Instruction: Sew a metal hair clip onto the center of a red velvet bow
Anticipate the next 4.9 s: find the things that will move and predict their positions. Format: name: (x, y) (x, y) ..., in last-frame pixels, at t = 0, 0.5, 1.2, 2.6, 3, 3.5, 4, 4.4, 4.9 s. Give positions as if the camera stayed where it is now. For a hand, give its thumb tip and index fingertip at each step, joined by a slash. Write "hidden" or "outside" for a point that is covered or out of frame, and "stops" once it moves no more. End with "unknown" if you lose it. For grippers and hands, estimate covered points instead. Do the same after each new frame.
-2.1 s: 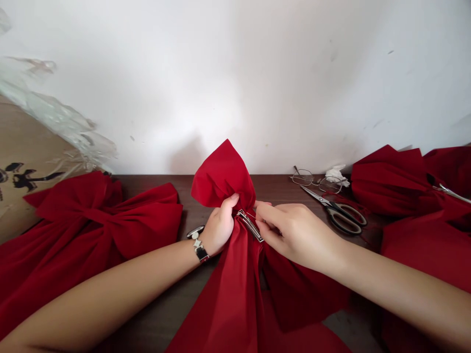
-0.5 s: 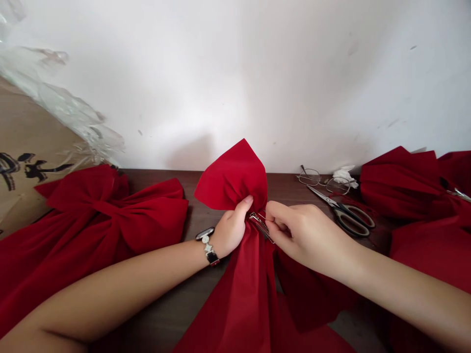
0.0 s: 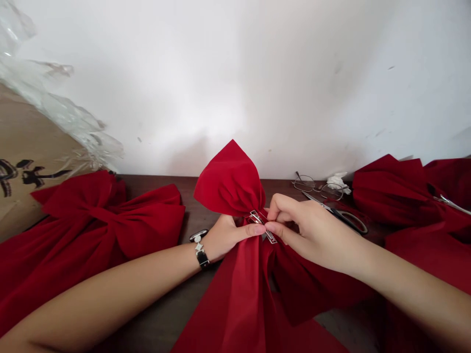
red velvet bow: (255, 250) (256, 250) (257, 251) (260, 257) (260, 258) (260, 258) (259, 254) (260, 255) (256, 257)
metal hair clip: (263, 227) (260, 225) (262, 229) (264, 236) (265, 235) (263, 232) (262, 228) (263, 231) (258, 233)
left hand: (267, 226)/(269, 213) (266, 229)/(261, 220) (266, 228)/(260, 223) (271, 233)/(277, 234) (271, 233)/(275, 236) (270, 229)/(276, 230) (269, 224)/(275, 224) (270, 225)/(273, 228) (276, 235)/(275, 226)
right hand: (269, 224)/(277, 228) (267, 242)/(274, 232) (268, 235)/(277, 232) (282, 219)/(277, 213) (281, 227)/(276, 212) (271, 215)/(273, 212) (276, 205)/(291, 210) (278, 220)/(275, 207) (273, 215)/(288, 224)

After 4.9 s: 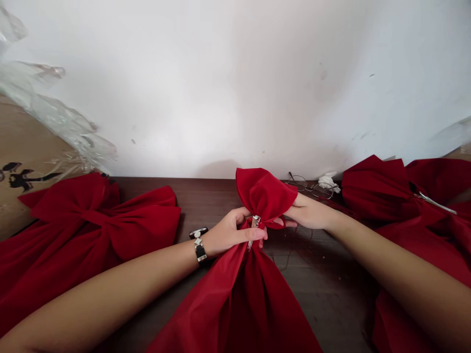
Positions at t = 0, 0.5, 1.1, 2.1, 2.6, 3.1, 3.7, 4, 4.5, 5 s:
red velvet bow: (250, 255) (247, 251) (247, 251) (239, 246) (240, 247) (242, 250) (242, 249) (241, 249) (242, 251) (245, 252)
metal hair clip: (252, 232) (250, 226) (252, 224) (236, 212) (236, 217) (242, 223) (241, 224) (241, 223) (242, 226) (246, 227)
sewing needle with red thread: hidden hidden hidden (274, 225) (267, 218) (259, 210) (281, 199) (282, 195) (258, 208) (274, 198)
left hand: (270, 233)/(269, 225) (265, 222)/(263, 214) (264, 223)/(261, 212) (244, 203)/(251, 194) (245, 207)/(259, 200) (253, 218)/(263, 203) (251, 218)/(262, 204) (252, 219)/(264, 204) (253, 221)/(264, 207) (259, 227)/(269, 200)
right hand: (266, 214)/(281, 222) (265, 204)/(271, 210) (274, 184)/(277, 188) (269, 223)/(278, 238) (285, 216)/(282, 212) (262, 208)/(261, 210) (285, 203)/(289, 204) (288, 198)/(284, 195) (263, 211)/(265, 207) (274, 200)/(278, 203)

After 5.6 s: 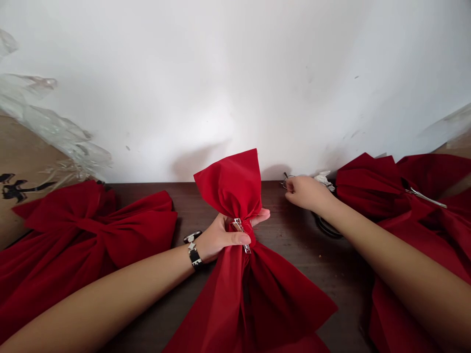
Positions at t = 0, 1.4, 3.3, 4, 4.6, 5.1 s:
sewing needle with red thread: (285, 192) (255, 233) (304, 192) (276, 206) (261, 214) (259, 208)
left hand: (250, 240)/(261, 209) (240, 215)/(257, 210) (238, 212)/(260, 206) (238, 213)/(261, 205) (241, 216)/(261, 207) (239, 212)/(258, 207)
right hand: (285, 195)/(291, 195) (271, 229)/(271, 235) (304, 195)/(312, 199) unknown

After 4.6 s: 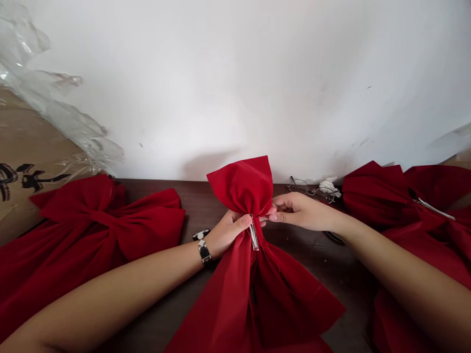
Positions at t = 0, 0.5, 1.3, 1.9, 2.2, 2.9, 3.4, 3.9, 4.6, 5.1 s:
red velvet bow: (250, 255) (250, 253) (249, 260) (249, 262) (250, 259) (249, 258) (249, 257) (250, 258) (250, 263) (253, 278)
metal hair clip: (253, 233) (252, 232) (251, 243) (251, 245) (251, 240) (252, 238) (251, 237) (252, 237) (251, 246) (254, 270)
sewing needle with red thread: (269, 215) (267, 209) (290, 190) (314, 180) (284, 216) hidden hidden (276, 213) (305, 184) (319, 178)
left hand: (252, 216)/(270, 208) (250, 212)/(267, 208) (252, 224)/(270, 217) (252, 225)/(270, 222) (252, 220)/(267, 210) (253, 214)/(267, 208) (250, 214)/(268, 211) (251, 214)/(268, 210) (252, 222)/(273, 224) (258, 252)/(287, 242)
right hand: (269, 219)/(272, 223) (270, 220)/(272, 209) (293, 195)/(299, 199) (315, 182)/(317, 182) (283, 219)/(288, 225) outside (283, 212)/(280, 205) (278, 219)/(284, 227) (307, 189)/(312, 195) (319, 180)/(326, 187)

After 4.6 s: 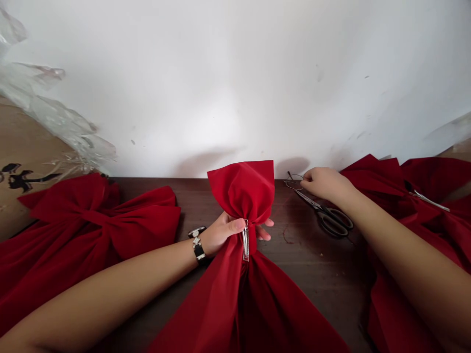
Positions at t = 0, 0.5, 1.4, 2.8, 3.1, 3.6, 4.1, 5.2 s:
red velvet bow: (244, 260) (246, 275) (246, 261) (243, 250) (245, 248) (247, 249) (248, 251) (247, 258)
metal hair clip: (245, 242) (248, 266) (247, 242) (246, 227) (246, 219) (250, 226) (253, 227) (252, 243)
sewing needle with red thread: (301, 179) (316, 173) (303, 178) (269, 201) hidden hidden hidden hidden
left hand: (246, 219)/(268, 220) (251, 249)/(282, 238) (244, 224)/(264, 221) (265, 230)/(262, 219) (261, 221)/(259, 214) (262, 234)/(263, 215) (260, 229)/(263, 214) (256, 215)/(255, 220)
right hand: (303, 184)/(308, 190) (316, 175)/(322, 182) (304, 180)/(304, 180) (269, 197)/(270, 205) (272, 195)/(270, 202) (266, 209)/(265, 215) (268, 206)/(267, 210) (262, 217)/(257, 225)

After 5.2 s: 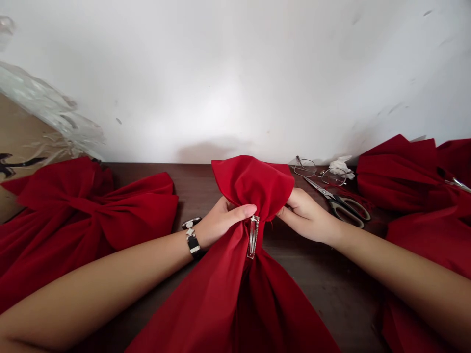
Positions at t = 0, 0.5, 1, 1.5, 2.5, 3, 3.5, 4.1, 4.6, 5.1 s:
red velvet bow: (247, 253) (247, 253) (246, 254) (245, 257) (246, 257) (248, 260) (245, 262) (255, 257) (256, 249) (256, 251)
metal hair clip: (253, 236) (251, 236) (249, 240) (248, 241) (247, 241) (250, 245) (247, 246) (260, 235) (261, 217) (262, 219)
left hand: (258, 206)/(258, 210) (259, 202)/(259, 207) (258, 204)/(261, 215) (260, 204)/(261, 217) (256, 203)/(260, 219) (260, 208)/(261, 209) (263, 204)/(259, 202) (266, 232)/(275, 223) (270, 229)/(273, 223) (269, 235)/(279, 226)
right hand: (265, 209)/(260, 217) (266, 206)/(258, 208) (266, 214)/(262, 223) (265, 212)/(262, 225) (261, 215)/(258, 211) (260, 221)/(262, 222) (260, 220)/(253, 217) (263, 206)/(261, 213) (274, 197)/(277, 199) (273, 207)/(282, 209)

